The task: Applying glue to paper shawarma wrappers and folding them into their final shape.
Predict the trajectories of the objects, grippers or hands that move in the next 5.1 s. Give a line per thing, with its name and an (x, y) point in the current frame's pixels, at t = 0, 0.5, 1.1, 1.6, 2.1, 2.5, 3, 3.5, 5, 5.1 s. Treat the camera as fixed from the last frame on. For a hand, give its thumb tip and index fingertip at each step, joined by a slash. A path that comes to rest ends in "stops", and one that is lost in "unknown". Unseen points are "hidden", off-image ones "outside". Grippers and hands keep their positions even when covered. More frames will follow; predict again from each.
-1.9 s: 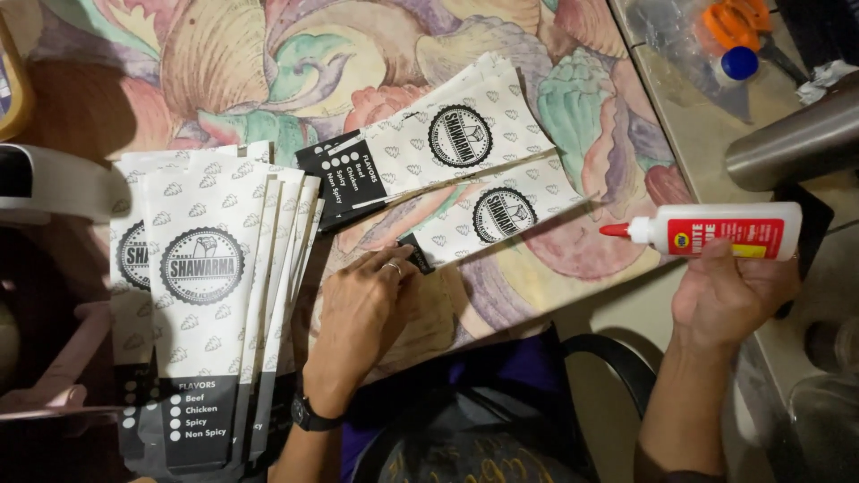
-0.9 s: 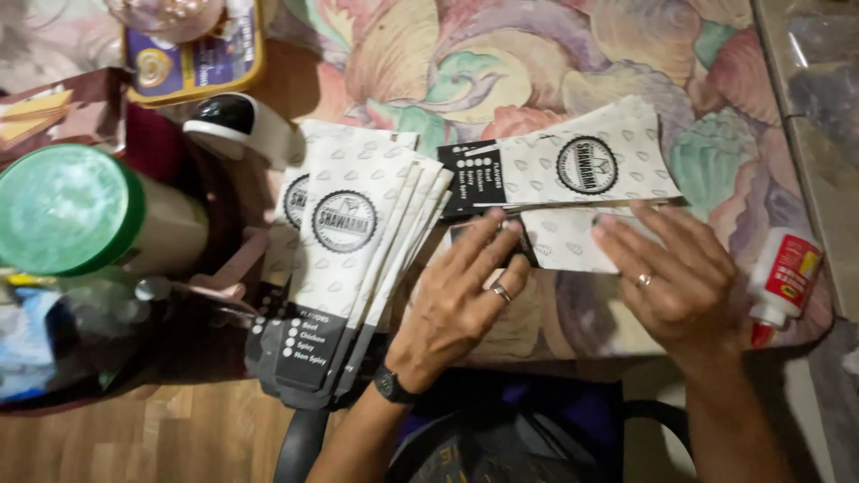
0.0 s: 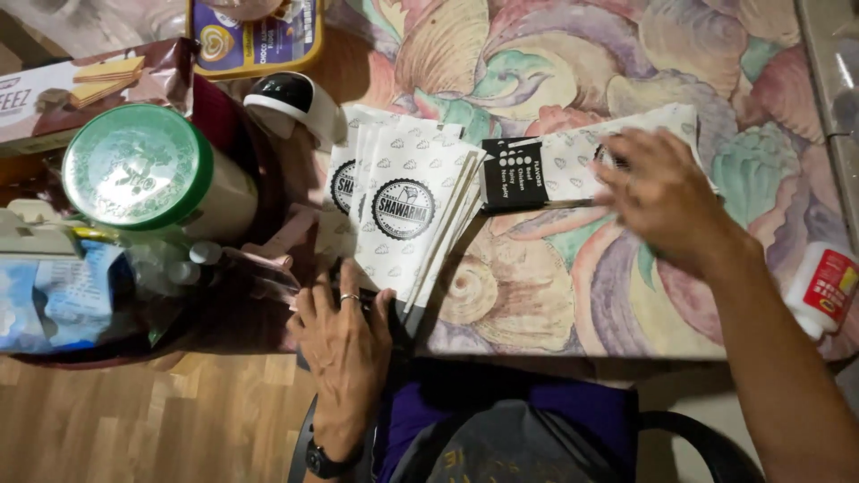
small stack of shawarma wrappers: (591, 161) (591, 184) (638, 230) (641, 237) (642, 237) (642, 237) (607, 177) (443, 153) hidden hidden
large stack of shawarma wrappers: (399, 235) (396, 238) (414, 243) (422, 245) (427, 182) (451, 139) (437, 159) (437, 159) (394, 225) (390, 224)
left hand: (385, 291)/(345, 261) (362, 304)/(312, 329) (395, 306)/(333, 308) (407, 307)/(351, 322) (386, 282)/(368, 246) (435, 251)/(450, 188) (330, 225)/(317, 228) (375, 218)/(362, 212) (371, 285)/(339, 282) (366, 284)/(337, 284)
right hand: (603, 198)/(593, 170) (562, 198)/(565, 152) (610, 218)/(632, 159) (616, 218)/(642, 172) (620, 218)/(645, 172) (623, 215)/(652, 170) (636, 184)/(622, 131) (409, 171)/(386, 185) (424, 312)/(452, 232) (418, 311)/(446, 231)

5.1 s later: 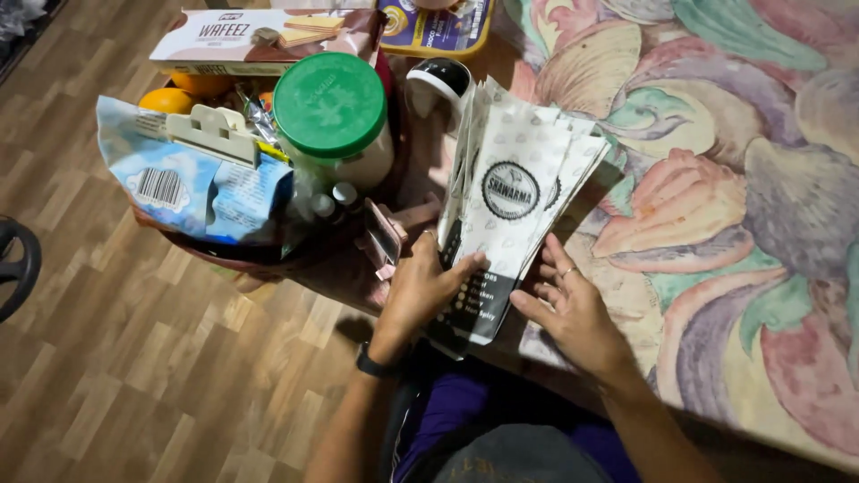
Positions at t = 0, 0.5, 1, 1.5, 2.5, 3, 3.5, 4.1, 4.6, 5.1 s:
large stack of shawarma wrappers: (507, 215) (510, 211) (510, 211) (510, 211) (510, 211) (510, 211) (510, 211) (483, 207) (442, 187) (442, 185)
white and black plastic stand: (438, 89) (438, 89) (438, 89) (447, 51) outside outside hidden hidden hidden hidden
pink phone stand: (392, 235) (392, 235) (404, 225) (393, 232) (560, 16) (536, 13) (524, 29) stops
left hand: (480, 260)/(444, 254) (462, 235)/(448, 222) (406, 246)/(382, 212) (408, 262)/(350, 219) (548, 36)/(549, 12) (537, 5)/outside (497, 224)/(456, 167) (441, 263)/(399, 251) (438, 262)/(425, 220) (560, 308)/(562, 265)
right hand: (512, 301)/(554, 237) (527, 300)/(554, 235) (473, 117)/(483, 72) (463, 8)/(486, 43) outside outside (604, 100)/(617, 59) (466, 287)/(518, 229) (479, 261)/(501, 212) (596, 323)/(585, 299)

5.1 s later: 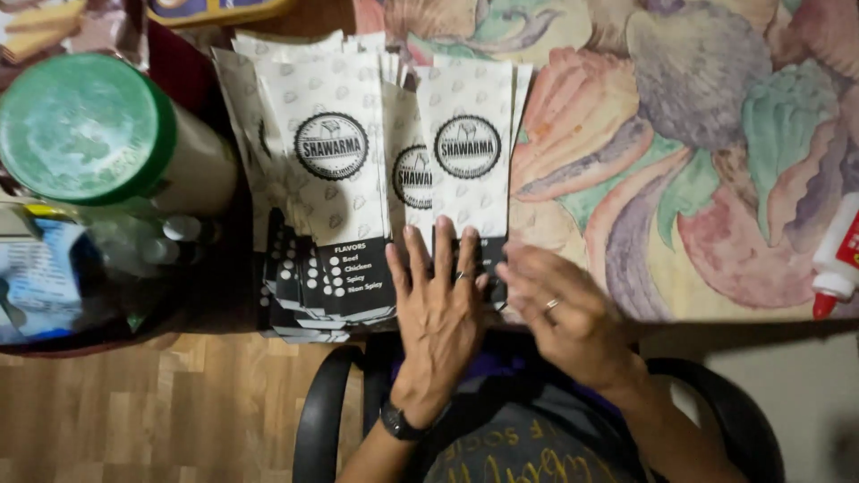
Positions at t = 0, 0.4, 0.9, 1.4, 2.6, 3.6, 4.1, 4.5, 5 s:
shawarma wrapper: (470, 174) (466, 181) (518, 185) (528, 186) (580, 185) (652, 179) (653, 177) stops
shawarma wrapper: hidden (508, 126) (456, 166) (473, 172) stops
left hand: (483, 274)/(471, 230) (486, 289)/(477, 265) (518, 316)/(509, 282) (538, 322)/(537, 310) (565, 303)/(588, 282) (626, 298)/(653, 275) stops
right hand: (516, 288)/(497, 267) (526, 309)/(530, 278) (543, 321)/(540, 295) (554, 315)/(560, 310) outside outside outside outside outside

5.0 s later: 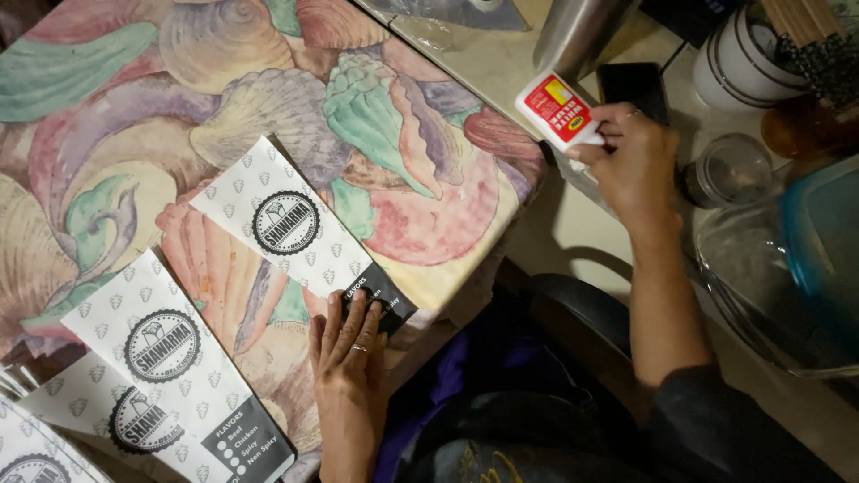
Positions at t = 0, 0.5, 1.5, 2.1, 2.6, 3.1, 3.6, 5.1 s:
white glue bottle with red cap: (560, 113) (583, 112) (578, 89) stops
shawarma wrapper: (303, 241) (300, 241) (332, 209) (325, 210) (323, 209) (327, 209) (371, 182) (401, 141)
shawarma wrapper: (181, 372) (181, 372) (181, 372) (181, 372) (181, 372) (181, 372) (179, 373) (275, 282)
left hand: (382, 336)/(380, 305) (380, 334)/(378, 303) (414, 298)/(411, 270) (432, 298)/(408, 265) (417, 288)/(404, 264) (411, 298)/(405, 267) (265, 449)/(232, 378) (365, 368)/(356, 367)
right hand: (569, 155)/(591, 116) (580, 151)/(606, 129) (510, 188)/(514, 177) (422, 281)/(416, 269) (425, 275)/(429, 270) (440, 258)/(420, 261) (464, 256)/(443, 238) (369, 356)/(368, 355)

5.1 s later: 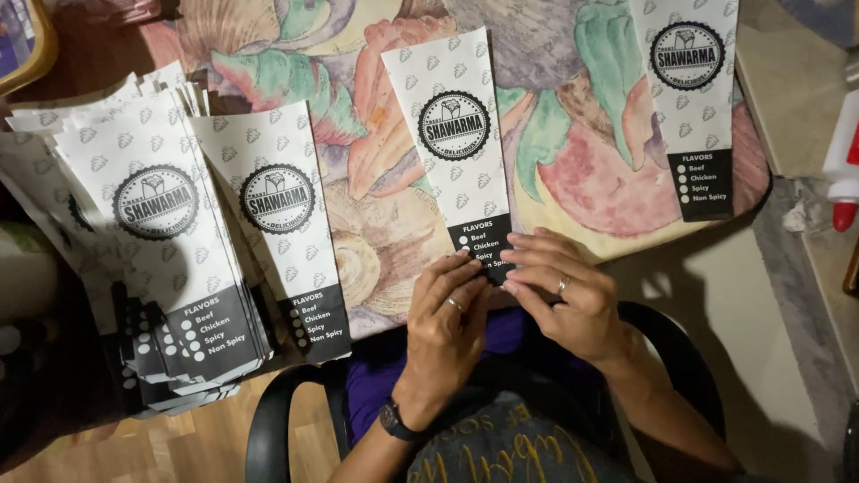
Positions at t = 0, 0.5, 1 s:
shawarma wrapper: (691, 91) (691, 91) (714, 78)
shawarma wrapper: (462, 158) (465, 158) (613, 111)
left hand: (491, 287)/(485, 280) (476, 282)/(484, 258) (611, 235)/(621, 208)
right hand: (502, 278)/(506, 277) (526, 266)/(520, 260) (707, 207)/(712, 182)

